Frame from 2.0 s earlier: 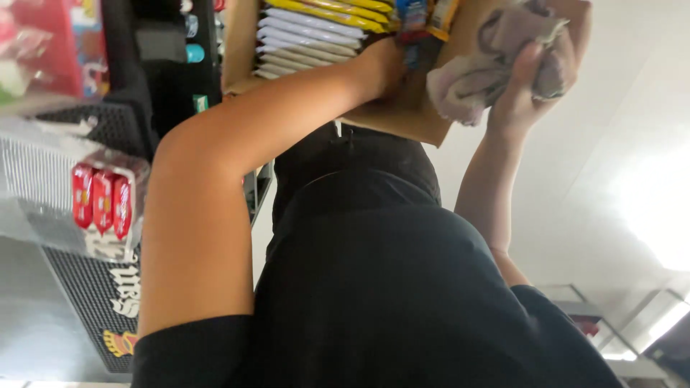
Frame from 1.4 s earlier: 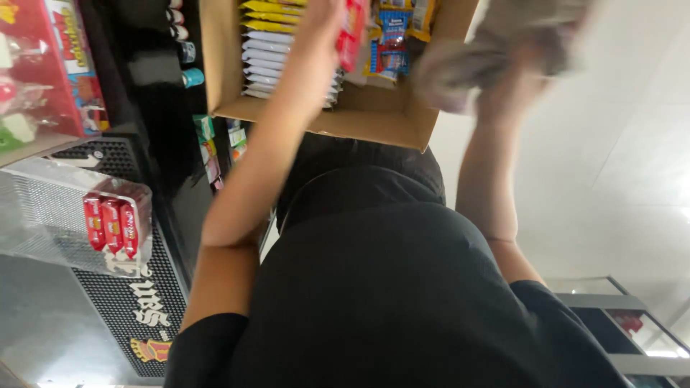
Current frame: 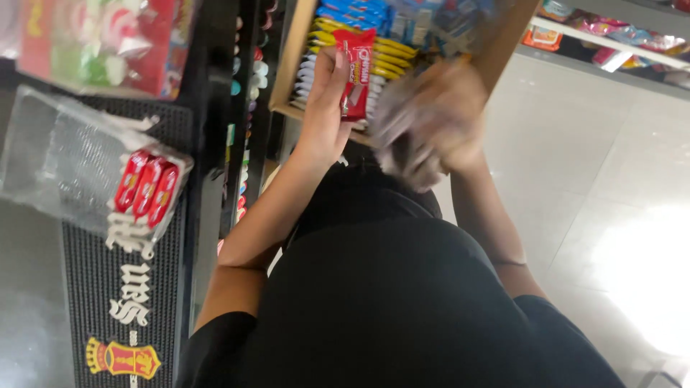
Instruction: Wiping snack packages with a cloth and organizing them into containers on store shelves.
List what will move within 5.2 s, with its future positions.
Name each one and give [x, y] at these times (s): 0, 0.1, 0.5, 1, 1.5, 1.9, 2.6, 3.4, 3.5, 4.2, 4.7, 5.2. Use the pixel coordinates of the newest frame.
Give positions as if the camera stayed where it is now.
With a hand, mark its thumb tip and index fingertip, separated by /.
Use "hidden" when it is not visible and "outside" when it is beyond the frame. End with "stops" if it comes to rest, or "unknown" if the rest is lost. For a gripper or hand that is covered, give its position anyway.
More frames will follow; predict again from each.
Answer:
purple-grey cloth: [415, 127] [427, 81] [340, 124] [238, 74] [225, 118] [216, 144] [276, 132] [509, 254] [517, 275] [539, 306] outside outside
clear plastic tray of red snack packs: [92, 164] [92, 164] [92, 164] [92, 164] [92, 164] [96, 105] [141, 23] [610, 169] [634, 207] [676, 289] outside hidden
red snack pack: [355, 73] [354, 78] [313, 111] [158, 136] [97, 128] [86, 124] [146, 51] [593, 203] [603, 234] [635, 284] outside outside
left hand: [339, 59]/[351, 54] [332, 66]/[347, 58] [309, 138]/[287, 113] [158, 166]/[117, 161] [102, 170]/[63, 138] [95, 174]/[59, 151] [125, 113]/[105, 93] [508, 156]/[549, 178] [532, 180]/[570, 199] [544, 267]/[618, 238] outside outside
right hand: [397, 152]/[392, 128] [436, 90]/[451, 42] [332, 145]/[315, 81] [231, 101]/[201, 49] [192, 86]/[184, 68] [207, 125]/[179, 98] [280, 114]/[270, 88] [537, 253]/[569, 247] [549, 277]/[571, 278] [567, 313]/[589, 313] outside outside

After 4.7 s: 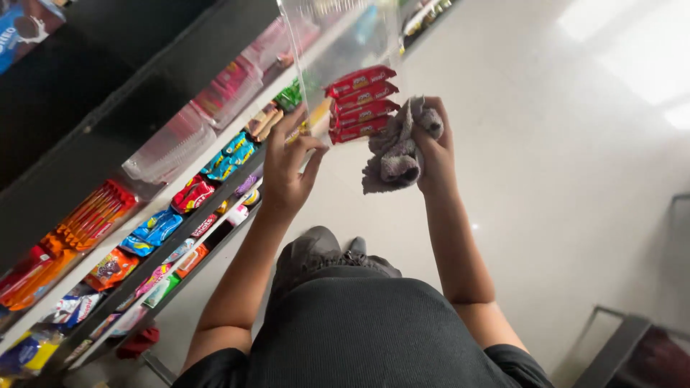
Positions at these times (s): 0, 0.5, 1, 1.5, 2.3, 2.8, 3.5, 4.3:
purple-grey cloth: [399, 149] [292, 78] [232, 85] [235, 99] [252, 189] [250, 200] [271, 202] [294, 186]
clear plastic tray of red snack packs: [343, 63] outside [115, 33] [107, 51] [89, 119] stops
red snack pack: [359, 81] outside [137, 38] [127, 61] hidden hidden [138, 101] hidden
clear plastic tray: hidden hidden [210, 160] [210, 160] [210, 160] [202, 191] [231, 200] [243, 248]
left hand: [325, 149]/[318, 143] [184, 89]/[173, 95] [151, 100]/[132, 93] [151, 114]/[148, 117] [273, 217]/[256, 218] [245, 227]/[213, 207] [249, 212]/[212, 201] [196, 331]/[186, 270]
right hand: [410, 123]/[413, 110] [299, 50]/outside [216, 62]/[180, 31] [212, 91]/[180, 61] [234, 182]/[196, 152] [234, 189]/[222, 177] [272, 184]/[256, 183] [289, 181]/[268, 188]

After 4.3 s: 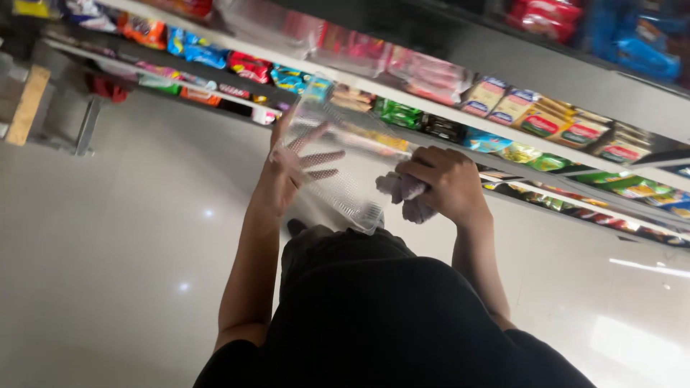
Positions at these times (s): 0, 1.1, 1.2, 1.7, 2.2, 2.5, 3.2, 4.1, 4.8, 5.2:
purple-grey cloth: [410, 194] [279, 223] [260, 289] outside outside [120, 341] [115, 383] [81, 344] [121, 312] [116, 306]
clear plastic tray: [340, 162] [253, 246] [236, 292] outside outside [72, 358] [34, 387] [57, 315] [91, 298] [80, 305]
left hand: [264, 154]/[300, 108] [277, 295]/[225, 279] [247, 316]/[204, 297] outside outside outside outside [72, 337]/[23, 356] [78, 332]/[42, 330] [66, 343]/[16, 343]
right hand: [412, 187]/[402, 170] [259, 212]/[250, 208] [243, 279]/[230, 267] outside outside [81, 338]/[80, 332] outside [54, 345]/[38, 340] [81, 314]/[84, 307] [82, 314]/[77, 304]

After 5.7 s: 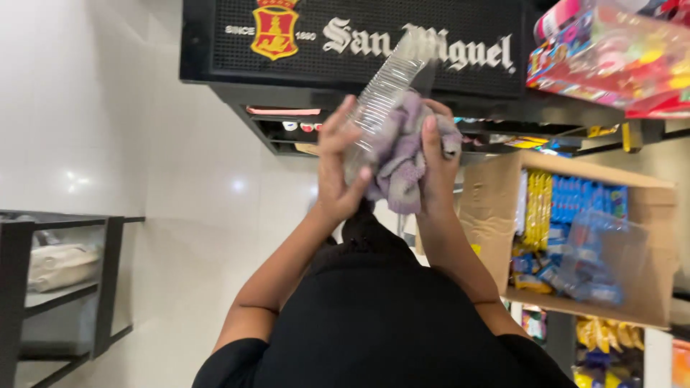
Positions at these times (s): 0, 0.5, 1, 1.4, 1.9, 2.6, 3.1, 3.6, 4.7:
purple-grey cloth: [408, 151] [387, 174] [372, 170] [382, 66] [434, 176] [505, 174] [572, 271] [543, 240] [556, 258]
clear plastic tray: [390, 97] [421, 88] [343, 32] [419, 71] [418, 62] [580, 50] stops
left hand: [364, 161]/[352, 121] [357, 156]/[365, 118] [336, 106]/[305, 38] [356, 83]/[347, 24] [377, 59]/[355, 15] [447, 101]/[420, 46] [531, 179]/[548, 178] [540, 150]/[539, 152] [511, 186]/[517, 191]
right hand: [415, 125]/[410, 108] [371, 153]/[369, 136] [333, 143]/[337, 125] [368, 44]/[400, 8] [429, 142]/[435, 134] [538, 175]/[533, 163] [611, 288]/[612, 283] [565, 228]/[572, 232] [580, 256]/[580, 257]

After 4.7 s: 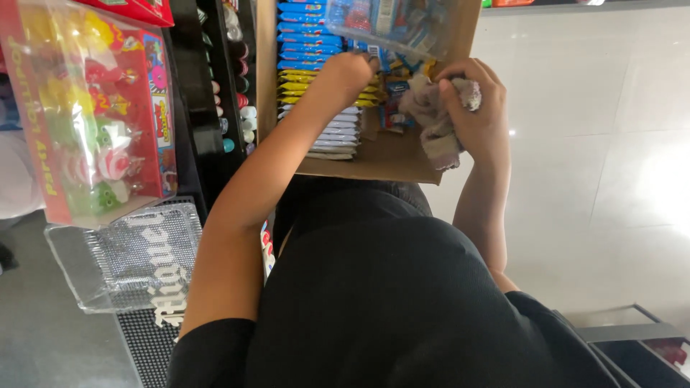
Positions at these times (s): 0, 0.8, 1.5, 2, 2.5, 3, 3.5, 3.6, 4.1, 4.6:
purple-grey cloth: [437, 116] [447, 128] [553, 221] [581, 209] [566, 189] [570, 220] [467, 227] [465, 188] [337, 241] [233, 150]
clear plastic tray: [124, 257] [124, 257] [124, 257] [124, 257] [124, 257] [124, 257] [124, 257] [124, 257] [124, 257] [106, 185]
yellow Cream-O cookie pack: [372, 67] [393, 103] [482, 171] [491, 194] [522, 145] [533, 112] [384, 120] [410, 131] [229, 156] [151, 129]
left hand: [361, 74]/[368, 66] [393, 67]/[423, 39] [543, 203]/[575, 140] [570, 217]/[577, 148] [602, 153]/[656, 85] [563, 139]/[570, 100] [428, 168]/[379, 99] [436, 191]/[391, 124] [227, 209]/[169, 204] [122, 157]/[54, 165]
right hand: [442, 80]/[445, 77] [435, 108]/[465, 81] [547, 215]/[563, 183] [575, 212]/[590, 193] [562, 193]/[564, 169] [554, 208]/[551, 189] [455, 219]/[449, 185] [454, 173]/[445, 153] [313, 233]/[301, 212] [192, 144]/[151, 120]

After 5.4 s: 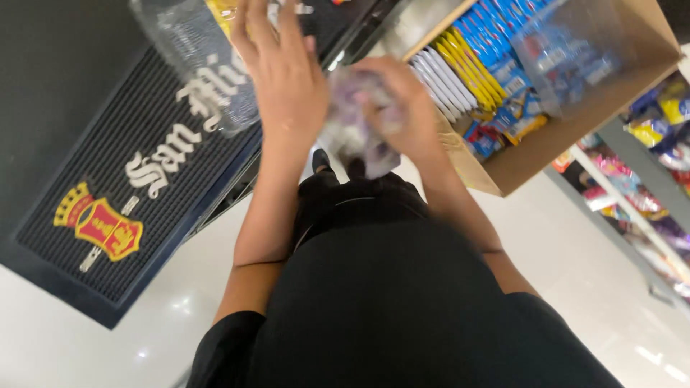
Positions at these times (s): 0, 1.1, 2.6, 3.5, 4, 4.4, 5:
purple-grey cloth: [361, 119] [634, 125] [541, 64] [478, 153] [508, 116] [524, 94] [326, 155]
yellow Cream-O cookie pack: [226, 16] [230, 32] stops
yellow Cream-O cookie pack: hidden [558, 54] [487, 93] [564, 59] [482, 47] [465, 108] [255, 84]
left hand: [304, 51]/[293, 3] [554, 72]/[573, 50] [524, 16]/[544, 7] [556, 53]/[563, 22] [478, 34]/[509, 28] [459, 94]/[468, 59] [208, 24]/[208, 28]
right hand: [356, 103]/[356, 69] [678, 120]/[675, 113] [526, 76]/[563, 27] [480, 122]/[516, 88] [484, 120]/[526, 72] [515, 72]/[539, 51] [310, 161]/[301, 125]

